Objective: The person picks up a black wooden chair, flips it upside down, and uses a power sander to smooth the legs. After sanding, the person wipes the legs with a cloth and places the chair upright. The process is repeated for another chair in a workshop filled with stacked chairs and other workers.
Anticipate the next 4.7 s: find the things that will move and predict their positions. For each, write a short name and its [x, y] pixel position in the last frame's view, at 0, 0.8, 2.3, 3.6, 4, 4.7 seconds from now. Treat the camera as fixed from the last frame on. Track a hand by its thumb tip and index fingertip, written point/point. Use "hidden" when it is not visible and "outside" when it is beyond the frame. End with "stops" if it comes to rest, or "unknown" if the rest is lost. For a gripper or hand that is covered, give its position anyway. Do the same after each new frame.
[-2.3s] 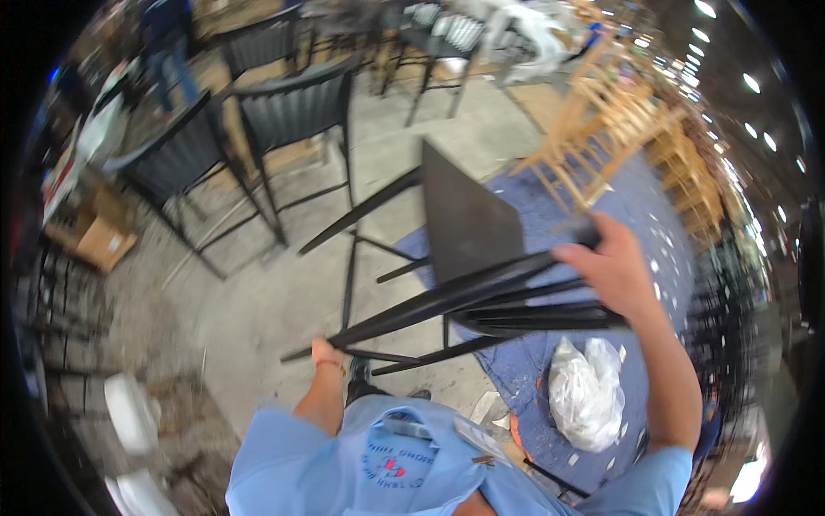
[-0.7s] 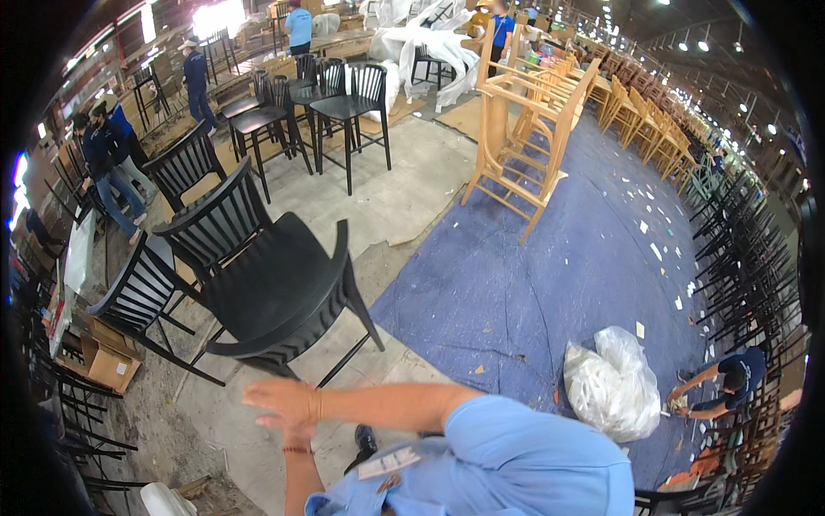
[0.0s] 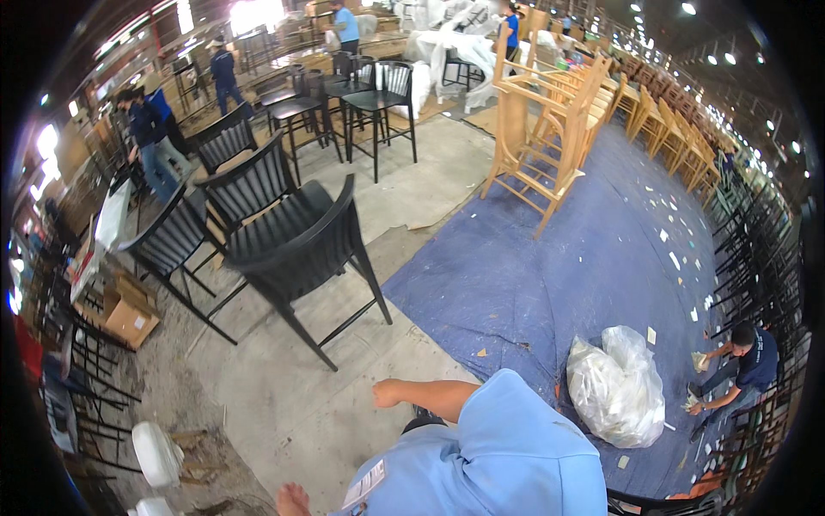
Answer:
left hand: [286, 478]/[294, 473] outside outside outside outside outside
right hand: [374, 410]/[375, 399] outside outside outside outside unknown

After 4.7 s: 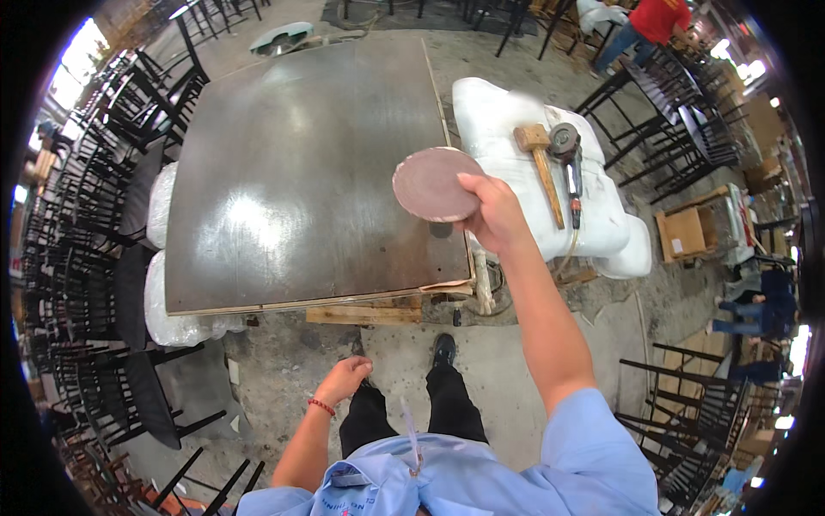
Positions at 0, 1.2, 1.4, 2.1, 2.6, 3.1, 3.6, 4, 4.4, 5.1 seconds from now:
pistol-grip air sander with yellow disc: [438, 184] [379, 172] stops
small dark air grinder: [569, 157] [569, 157] [569, 156] [564, 154] [611, 229] [409, 380] [367, 289] hidden hidden hidden
air hose with coupler: [567, 255] [577, 214] [571, 215] [571, 233] [570, 247] [570, 247] [570, 247] [570, 247] [570, 247] [591, 229]
left hand: [369, 366]/[370, 362] [350, 276]/[355, 278] [348, 277]/[353, 279] [347, 344]/[350, 347] [352, 399]/[350, 403] [319, 305]/[313, 302] [328, 302]/[324, 300] [321, 305]/[316, 306] [354, 325]/[350, 320] [417, 349]/[415, 343]
right hand: [465, 175]/[450, 178] [568, 200]/[573, 204] [563, 201]/[569, 205] [566, 162]/[575, 167] [605, 236]/[600, 238] [436, 392]/[436, 385] [376, 286]/[379, 270] [398, 339]/[396, 329] [458, 397]/[461, 392] [590, 224]/[598, 221]

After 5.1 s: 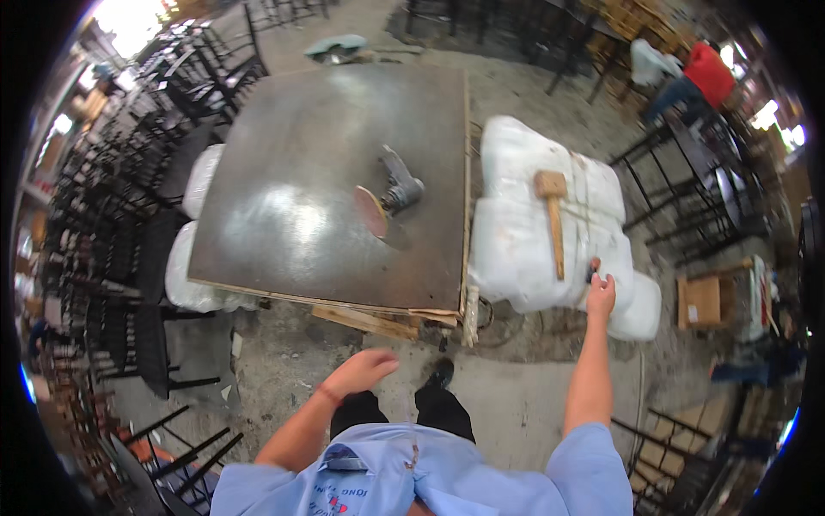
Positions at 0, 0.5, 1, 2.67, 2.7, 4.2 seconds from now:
black wooden slat-back chair: [139, 475] [139, 475] [139, 475] [139, 475] [139, 475] outside
pistol-grip air sander with yellow disc: [392, 197] [375, 190] [532, 209] [589, 213] [585, 210] hidden
air hose with coupler: [589, 281] [542, 377] [594, 310] [553, 290] [557, 289] hidden
left hand: [394, 364]/[395, 359] [403, 195]/[404, 182] [534, 218]/[539, 191] [460, 393]/[450, 389] [438, 417]/[431, 416] outside
right hand: [589, 276]/[598, 274] [567, 339]/[570, 335] [584, 315]/[586, 298] [581, 209]/[571, 220] [582, 208]/[573, 223] [174, 498]/[172, 483]

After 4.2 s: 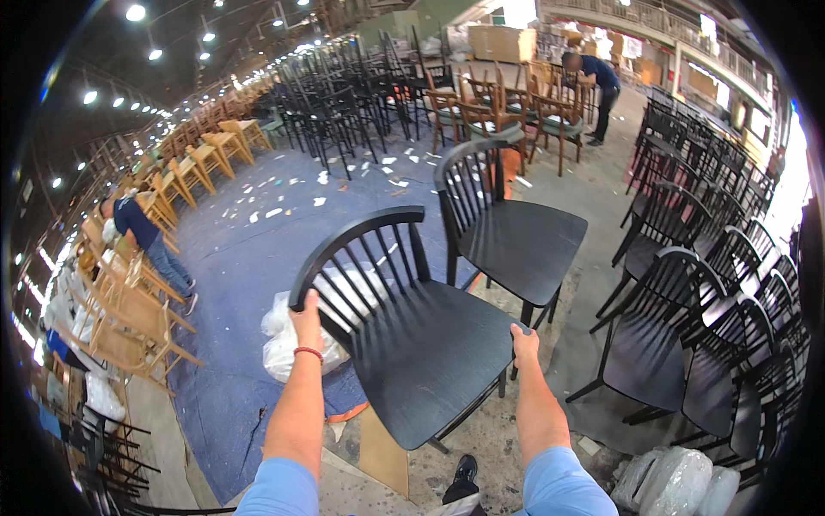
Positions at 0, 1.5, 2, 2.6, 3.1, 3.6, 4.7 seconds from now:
black wooden slat-back chair: [425, 355] outside hidden hidden hidden hidden hidden

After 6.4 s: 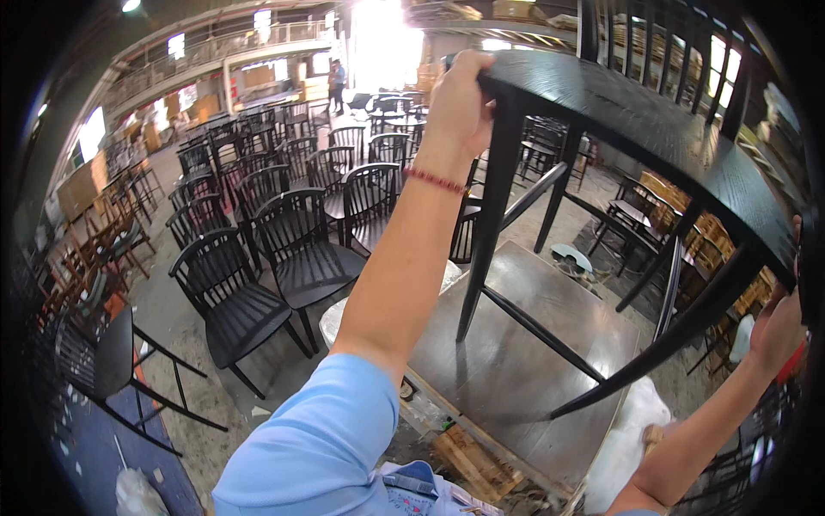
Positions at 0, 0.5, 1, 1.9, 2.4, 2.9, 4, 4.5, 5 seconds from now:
black wooden slat-back chair: [632, 135] [624, 313] outside hidden hidden hidden outside outside outside
left hand: [488, 57]/[495, 59] [311, 409]/[290, 320] [454, 466]/[486, 431] unknown

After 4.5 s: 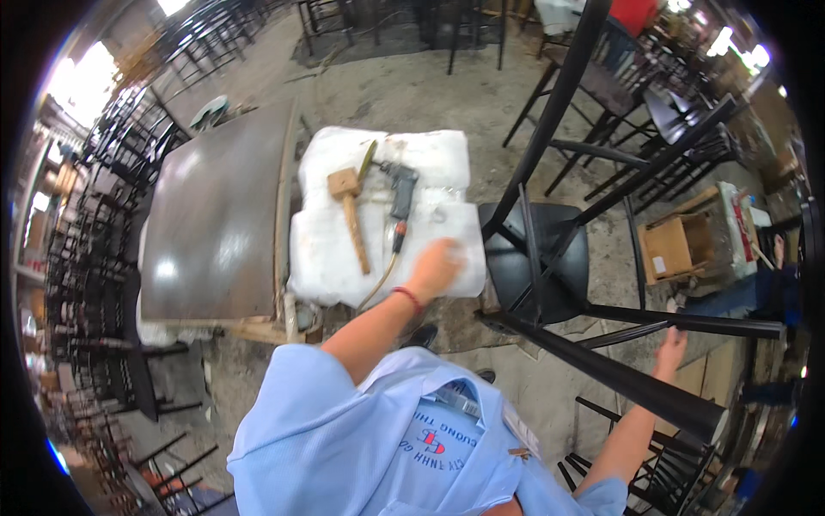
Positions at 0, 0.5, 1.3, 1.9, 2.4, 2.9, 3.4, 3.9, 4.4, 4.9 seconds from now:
black wooden slat-back chair: [535, 262] [535, 262] [535, 262] [554, 258] [555, 259] [559, 261] [561, 264] [616, 296] [651, 307] [663, 308]
pistol-grip air sander with yellow disc: [397, 178] [400, 188] outside hidden hidden hidden hidden hidden hidden hidden
air hose with coupler: [380, 281] [363, 293] [491, 502] outside outside outside outside outside hidden hidden
left hand: [463, 265]/[456, 250] [412, 224]/[407, 232] [544, 485]/[563, 484] [680, 425]/[689, 399] [675, 432]/[691, 405] [675, 427]/[691, 401] [676, 424]/[699, 387] [656, 406]/[666, 395] [763, 335]/[761, 318] [763, 337]/[761, 323]
right hand: [672, 327]/[678, 326] [483, 424]/[483, 422] outside unknown

